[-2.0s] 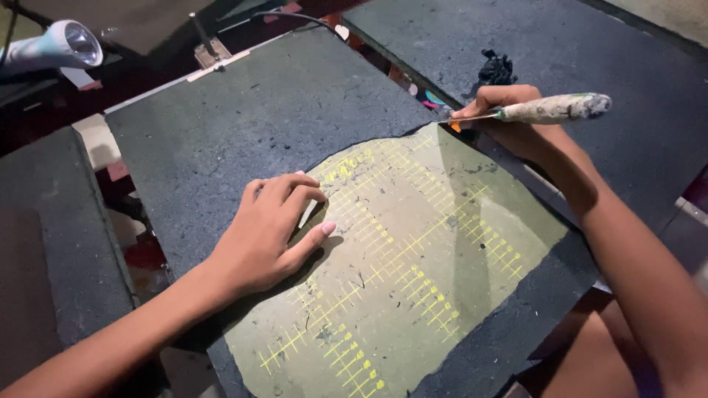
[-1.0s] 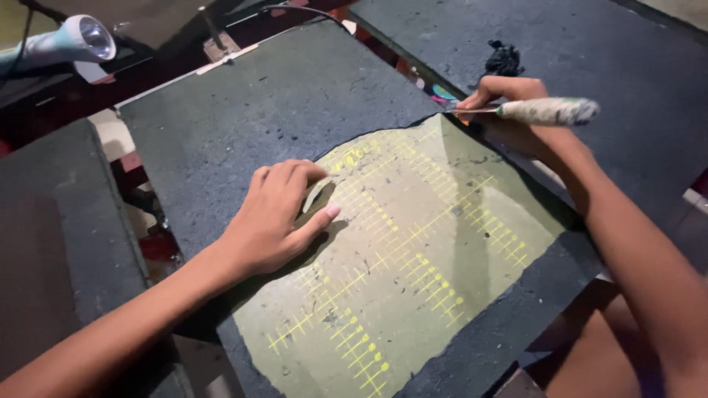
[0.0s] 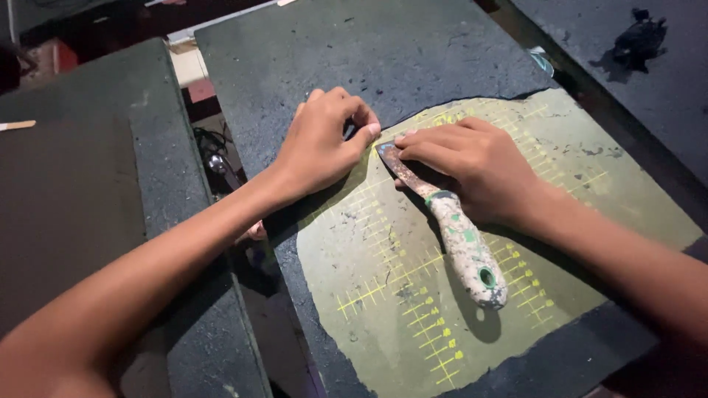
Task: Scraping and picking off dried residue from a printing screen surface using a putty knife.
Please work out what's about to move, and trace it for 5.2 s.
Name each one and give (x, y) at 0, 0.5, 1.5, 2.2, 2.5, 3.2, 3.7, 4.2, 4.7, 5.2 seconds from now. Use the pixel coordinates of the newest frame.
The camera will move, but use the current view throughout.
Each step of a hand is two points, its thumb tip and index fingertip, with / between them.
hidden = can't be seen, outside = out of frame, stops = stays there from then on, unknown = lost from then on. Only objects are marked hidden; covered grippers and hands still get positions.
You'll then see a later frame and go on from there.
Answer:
putty knife with paint-speckled white handle: (446, 210) (440, 209) (439, 195) (465, 176) (461, 172) (490, 136) (475, 148) (465, 147) (470, 125) (493, 115)
left hand: (376, 127)/(372, 134) (364, 120)/(364, 136) (365, 114)/(359, 134) (366, 115)/(360, 133) (381, 126)/(365, 126) (382, 126)/(375, 124) (378, 118)/(370, 123) (392, 140)/(395, 115) (374, 108)/(377, 110) (388, 125)/(383, 122)
right hand: (429, 160)/(402, 156) (413, 168)/(398, 152) (411, 157)/(385, 146) (432, 145)/(403, 136) (416, 142)/(419, 132) (413, 116)/(419, 110) (422, 144)/(393, 100) (425, 144)/(411, 126) (409, 122)/(416, 126) (412, 123)/(408, 119)

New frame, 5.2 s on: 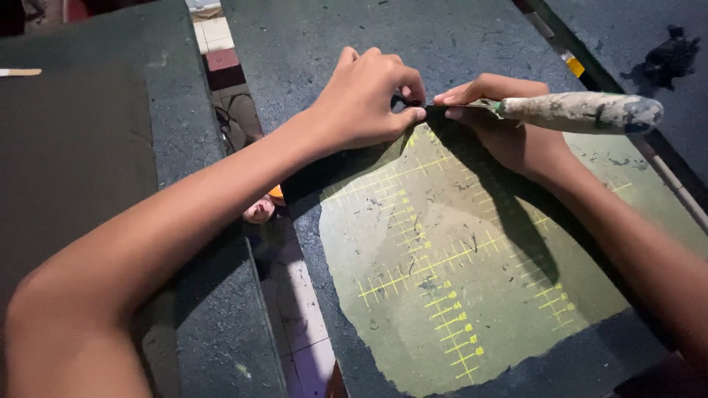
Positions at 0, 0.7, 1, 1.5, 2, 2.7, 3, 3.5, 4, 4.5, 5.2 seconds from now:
putty knife with paint-speckled white handle: (537, 111) (620, 90) (554, 138) (529, 127) (502, 143) (537, 87) (610, 73) (562, 115) (549, 100) (548, 56) (573, 69)
left hand: (421, 112)/(415, 108) (420, 103)/(407, 101) (417, 99)/(405, 100) (415, 96)/(405, 103) (433, 113)/(426, 107) (417, 96)/(408, 110) (439, 58)/(429, 57) (437, 116)/(396, 101) (417, 108)/(389, 107) (416, 102)/(389, 103) (433, 87)/(403, 81)
right hand: (449, 112)/(445, 106) (524, 65)/(525, 66) (465, 121)/(471, 113) (449, 121)/(458, 117) (450, 123)/(447, 110) (454, 101)/(457, 103) (487, 83)/(508, 85) (479, 121)/(485, 115) (471, 103)/(483, 109) (474, 88)/(496, 95) (584, 52)/(585, 31)

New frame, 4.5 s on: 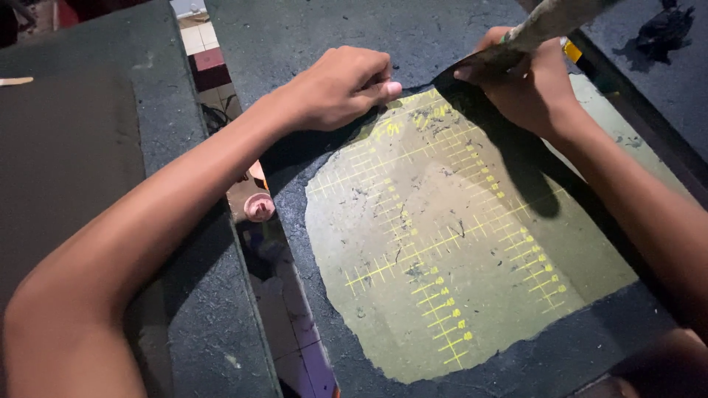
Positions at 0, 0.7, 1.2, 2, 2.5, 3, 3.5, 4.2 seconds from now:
putty knife with paint-speckled white handle: (529, 34) (554, 46) (574, 55) (528, 98) (552, 43) (567, 35) (553, 80) (549, 73)
left hand: (398, 89)/(372, 92) (411, 71)/(382, 68) (406, 92)/(389, 90) (406, 89)/(387, 88) (407, 90)/(386, 90) (406, 86)/(385, 89) stops
right hand: (457, 72)/(480, 78) (567, 28)/(567, 7) (489, 82)/(493, 84) (488, 87)/(491, 89) (484, 67)/(498, 76) (485, 70)/(498, 73) (467, 83)/(478, 79) (471, 94)/(467, 93)

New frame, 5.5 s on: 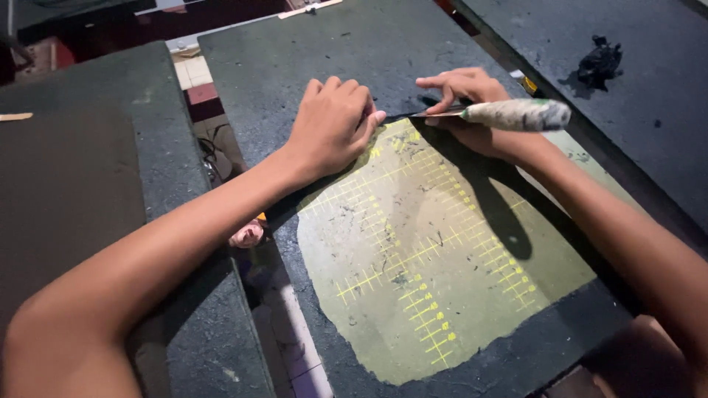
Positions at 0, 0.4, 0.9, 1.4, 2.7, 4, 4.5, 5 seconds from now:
putty knife with paint-speckled white handle: (488, 114) (476, 132) (481, 68) (538, 48) (506, 58) (516, 108) (505, 110) (497, 116)
left hand: (382, 116)/(363, 118) (378, 116)/(365, 119) (376, 105)/(356, 126) (331, 1)/(325, 11) (364, 113)/(368, 95) (361, 137)/(331, 134) (361, 147)/(347, 146) (355, 139)/(357, 142)
right hand: (426, 118)/(443, 120) (424, 121)/(438, 125) (425, 99)/(434, 103) (466, 61)/(492, 77) (440, 83)/(497, 106) (437, 90)/(439, 84) (430, 98)/(428, 94) (423, 105)/(424, 101)

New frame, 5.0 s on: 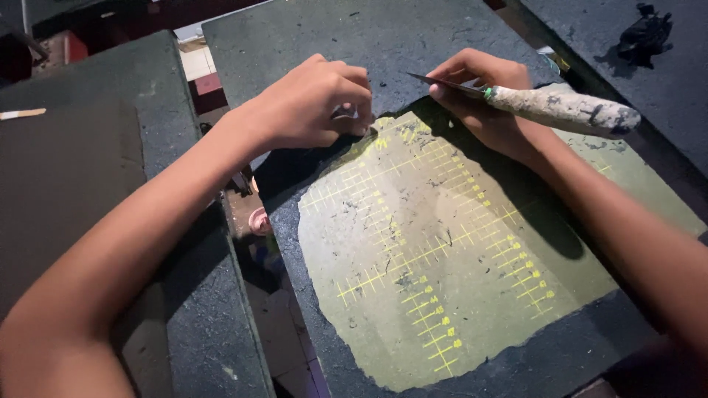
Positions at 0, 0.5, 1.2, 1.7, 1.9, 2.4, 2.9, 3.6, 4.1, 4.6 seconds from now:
putty knife with paint-speckled white handle: (514, 101) (518, 103) (510, 105) (505, 108) (503, 110) (506, 112) (498, 121) (493, 172) (458, 205) (463, 206)
left hand: (358, 129)/(359, 132) (335, 144)/(328, 151) (363, 75)/(350, 85) (364, 100)/(351, 89) (356, 100)/(335, 88) (348, 78)/(307, 69) (356, 96)/(319, 83) (312, 94)/(313, 95) (348, 184)/(318, 148) (456, 277)/(487, 208)
right hand: (431, 90)/(433, 85) (433, 92)/(433, 85) (429, 93)/(431, 85) (429, 96)/(431, 88) (428, 100)/(431, 89) (427, 99)/(430, 88) (421, 107)/(426, 93) (504, 123)/(436, 137) (500, 141)/(439, 153) (376, 123)/(377, 108)

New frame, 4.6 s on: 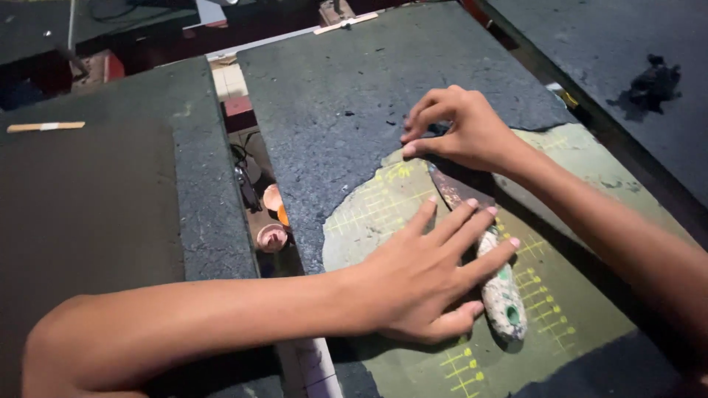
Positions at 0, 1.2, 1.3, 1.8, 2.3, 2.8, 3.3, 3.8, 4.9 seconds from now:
right hand: (403, 155)/(405, 141) (412, 141)/(420, 141) (413, 136)/(427, 138) (450, 91)/(452, 104) (438, 149)/(448, 126) (445, 143)/(449, 124) (461, 120)/(475, 121) (451, 142)/(477, 120) (470, 130)/(491, 120)

